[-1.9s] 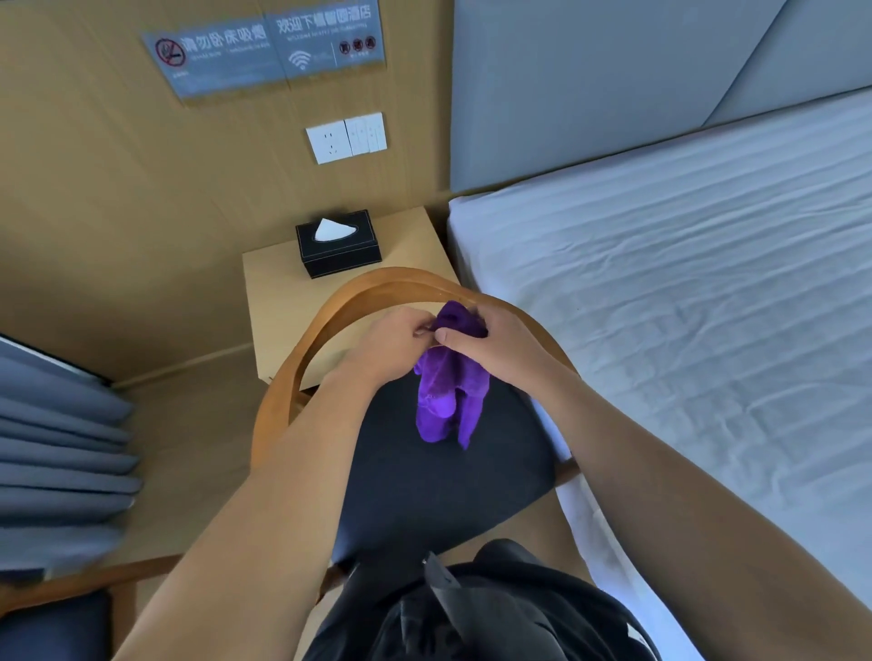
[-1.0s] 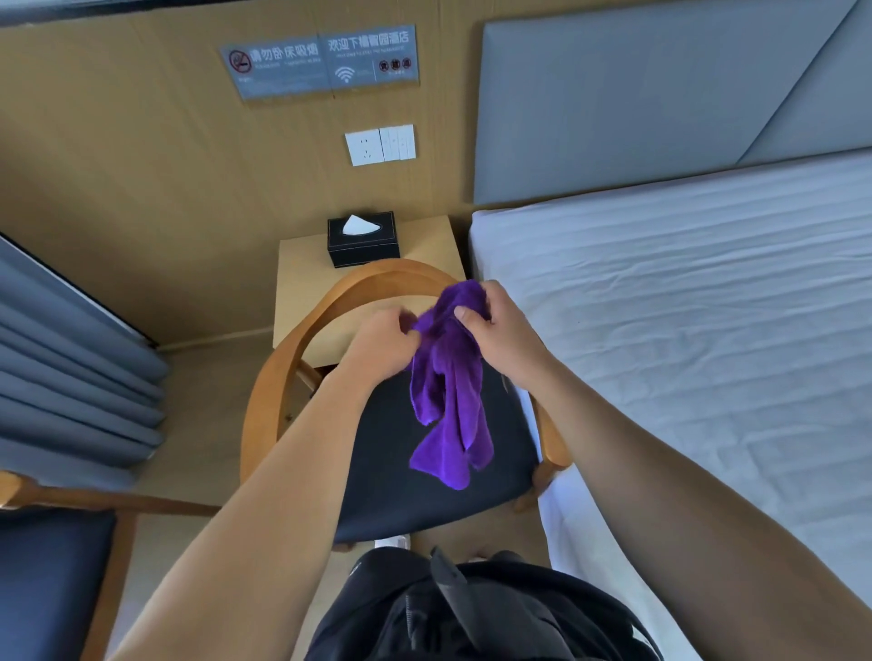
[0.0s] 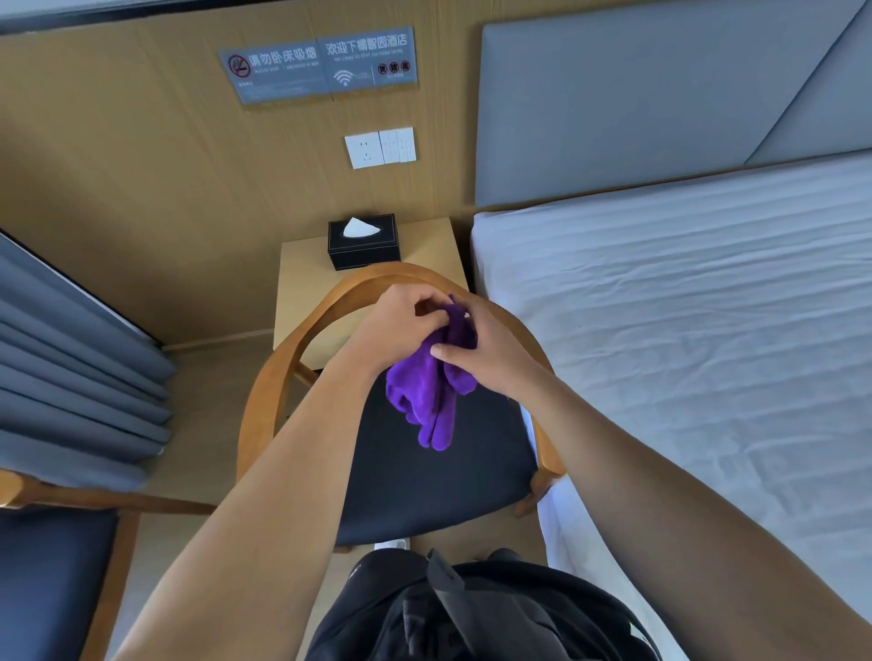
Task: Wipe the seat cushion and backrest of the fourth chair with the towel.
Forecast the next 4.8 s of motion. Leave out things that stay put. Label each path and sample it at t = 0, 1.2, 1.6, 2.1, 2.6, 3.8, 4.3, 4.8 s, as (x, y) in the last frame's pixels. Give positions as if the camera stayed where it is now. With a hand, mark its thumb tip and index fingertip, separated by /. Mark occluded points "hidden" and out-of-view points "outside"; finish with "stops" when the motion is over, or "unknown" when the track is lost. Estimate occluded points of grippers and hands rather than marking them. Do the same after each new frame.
purple towel: (432, 373) (422, 345) (419, 357) (416, 365) (435, 386) (382, 374) (356, 351) (380, 391)
left hand: (443, 313)/(458, 311) (340, 304)/(353, 288) (317, 298)/(329, 290) (363, 306)/(359, 310) (417, 325)/(423, 323) (383, 342)/(393, 324) (347, 369)/(356, 332) (354, 379)/(355, 380)
right hand: (434, 345)/(444, 305) (487, 276)/(513, 276) (472, 299)/(480, 271) (463, 303)/(478, 326) (416, 333)/(416, 312) (384, 354)/(394, 267) (351, 299)/(359, 287) (414, 347)/(430, 345)

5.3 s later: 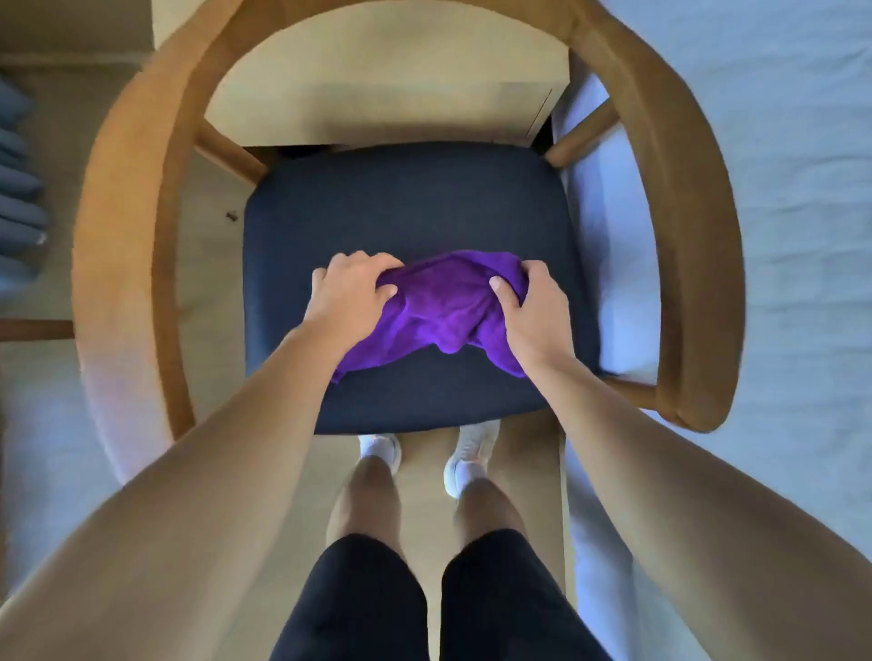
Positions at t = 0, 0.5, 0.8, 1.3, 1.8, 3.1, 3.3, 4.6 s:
purple towel: (439, 305) (426, 295) (421, 290) (399, 220) (393, 192) (342, 160) (362, 159) (502, 296)
left hand: (390, 283)/(396, 258) (415, 298)/(400, 274) (403, 276)/(400, 263) (391, 221)/(377, 193) (374, 173)/(372, 156) (320, 142)/(312, 138) (342, 133)/(332, 137) (491, 303)/(498, 279)
right hand: (499, 279)/(511, 273) (450, 291)/(463, 267) (446, 277)/(459, 260) (422, 219)/(438, 198) (419, 175)/(429, 163) (348, 130)/(356, 128) (372, 127)/(379, 123) (534, 308)/(540, 289)

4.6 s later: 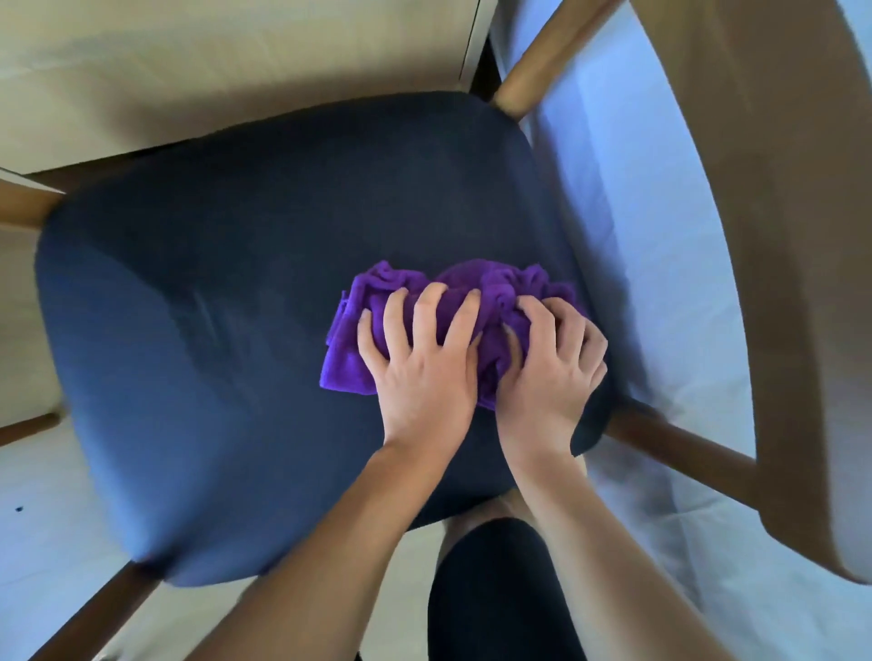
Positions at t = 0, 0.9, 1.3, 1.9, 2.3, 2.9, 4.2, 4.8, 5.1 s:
purple towel: (470, 327) (480, 235) (415, 283) (130, 335) (75, 279) (171, 467) (214, 443) (253, 430) (435, 358)
left hand: (457, 340)/(459, 303) (468, 220)/(460, 197) (390, 279)/(386, 255) (88, 353)/(67, 334) (10, 305)/outside (159, 511)/(110, 482) (182, 478)/(156, 440) (218, 457)/(196, 410) (400, 349)/(401, 313)
right hand: (520, 335)/(524, 306) (530, 225)/(530, 189) (453, 259)/(459, 236) (129, 305)/(135, 278) (31, 242)/(21, 218) (150, 450)/(142, 424) (223, 423)/(211, 394) (264, 408)/(255, 382) (476, 323)/(477, 297)

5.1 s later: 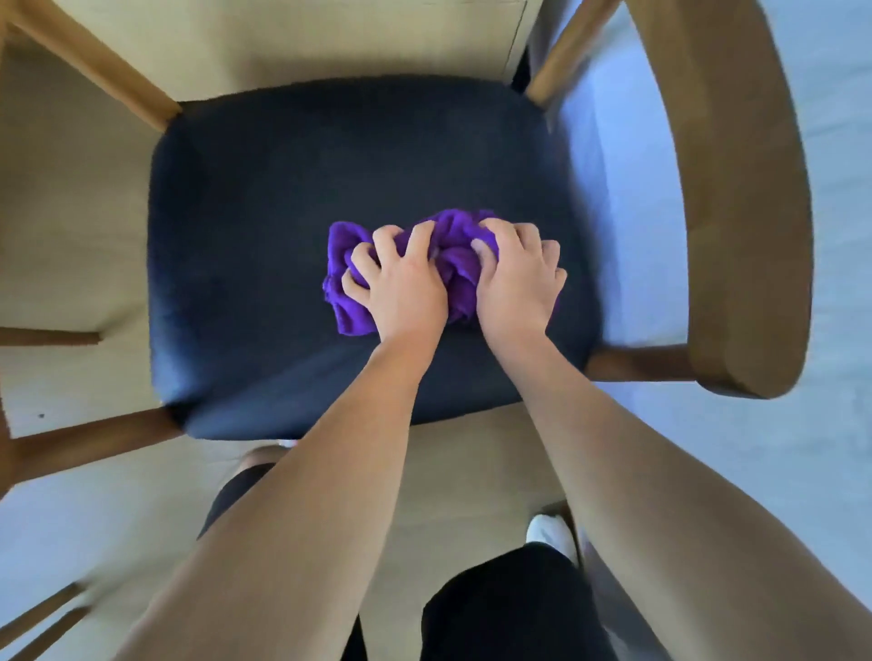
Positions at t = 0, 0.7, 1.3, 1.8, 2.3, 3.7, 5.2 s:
purple towel: (447, 270) (507, 232) (514, 179) (533, 276) (537, 333) (262, 406) (493, 368)
left hand: (420, 254)/(426, 229) (476, 218)/(490, 192) (504, 155)/(516, 131) (529, 255)/(551, 245) (546, 322)/(572, 314) (277, 425)/(304, 410) (502, 373)/(530, 366)
right hand: (485, 239)/(488, 226) (538, 209)/(543, 193) (556, 170)/(558, 150) (547, 303)/(585, 282) (560, 365)/(584, 351) (283, 460)/(313, 438) (510, 398)/(537, 393)

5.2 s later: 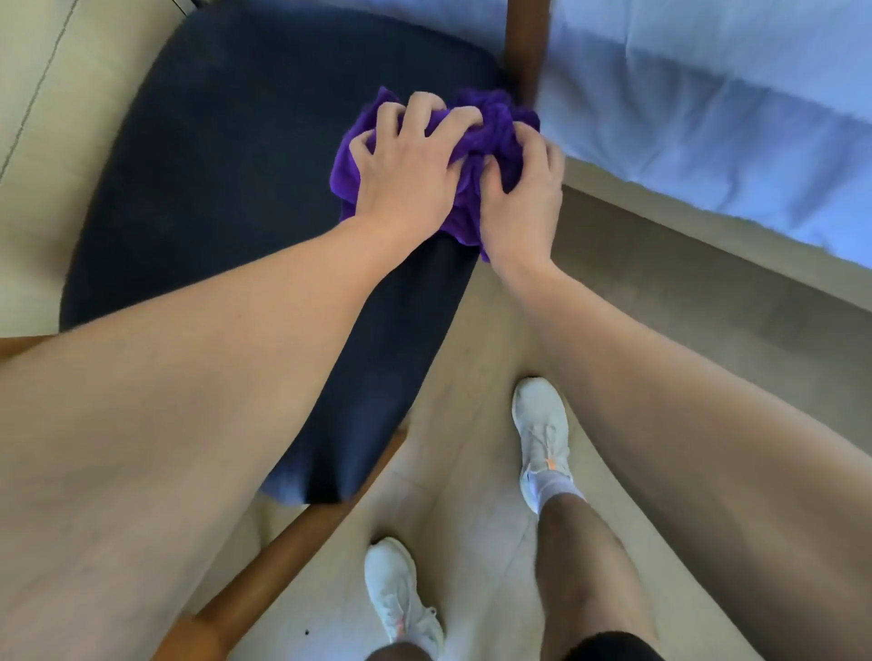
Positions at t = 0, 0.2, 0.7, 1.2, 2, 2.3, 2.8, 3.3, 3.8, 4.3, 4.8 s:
purple towel: (450, 164) (435, 206) (355, 433) (339, 493) (351, 265) (348, 264) (250, 191) outside hidden hidden hidden
left hand: (458, 153)/(469, 121) (439, 207)/(457, 178) (341, 433)/(361, 423) (326, 492)/(334, 454) (317, 249)/(294, 211) (305, 236)/(289, 186) (197, 169)/(174, 143) outside unknown
right hand: (489, 160)/(502, 131) (472, 221)/(486, 189) (370, 455)/(391, 418) (362, 492)/(368, 458) (346, 224)/(338, 174) (331, 197)/(338, 170) (230, 151)/(221, 115) outside unknown

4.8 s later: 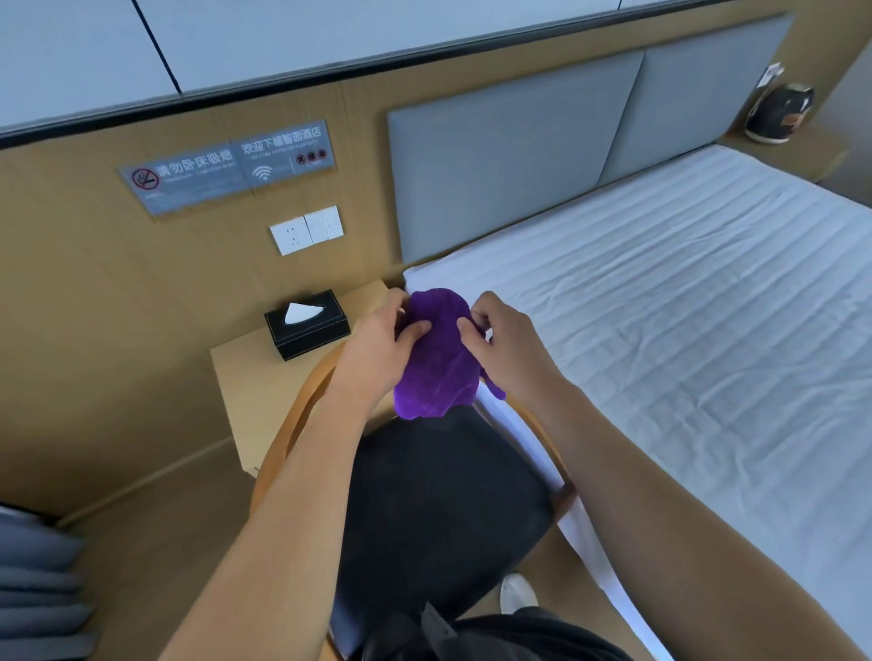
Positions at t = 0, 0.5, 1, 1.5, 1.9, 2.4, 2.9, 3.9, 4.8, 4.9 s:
purple towel: (439, 356) (428, 367) (424, 354) (451, 389) (435, 331) (422, 406) (409, 356) (459, 384) (453, 377) (454, 372)
left hand: (425, 320)/(419, 312) (397, 286)/(404, 288) (403, 315)/(389, 317) (415, 348)/(425, 352) (419, 367)/(419, 353) (416, 324)/(413, 319) (417, 338)/(391, 280) (436, 383)/(436, 370) (423, 338)/(434, 360) (428, 333)/(441, 350)
right hand: (461, 320)/(480, 332) (431, 347)/(453, 319) (440, 320)/(461, 314) (421, 304)/(435, 308) (449, 281)/(443, 287) (445, 341)/(447, 326) (413, 354)/(426, 350) (447, 309)/(459, 305) (447, 326)/(444, 318) (451, 327)/(446, 317)

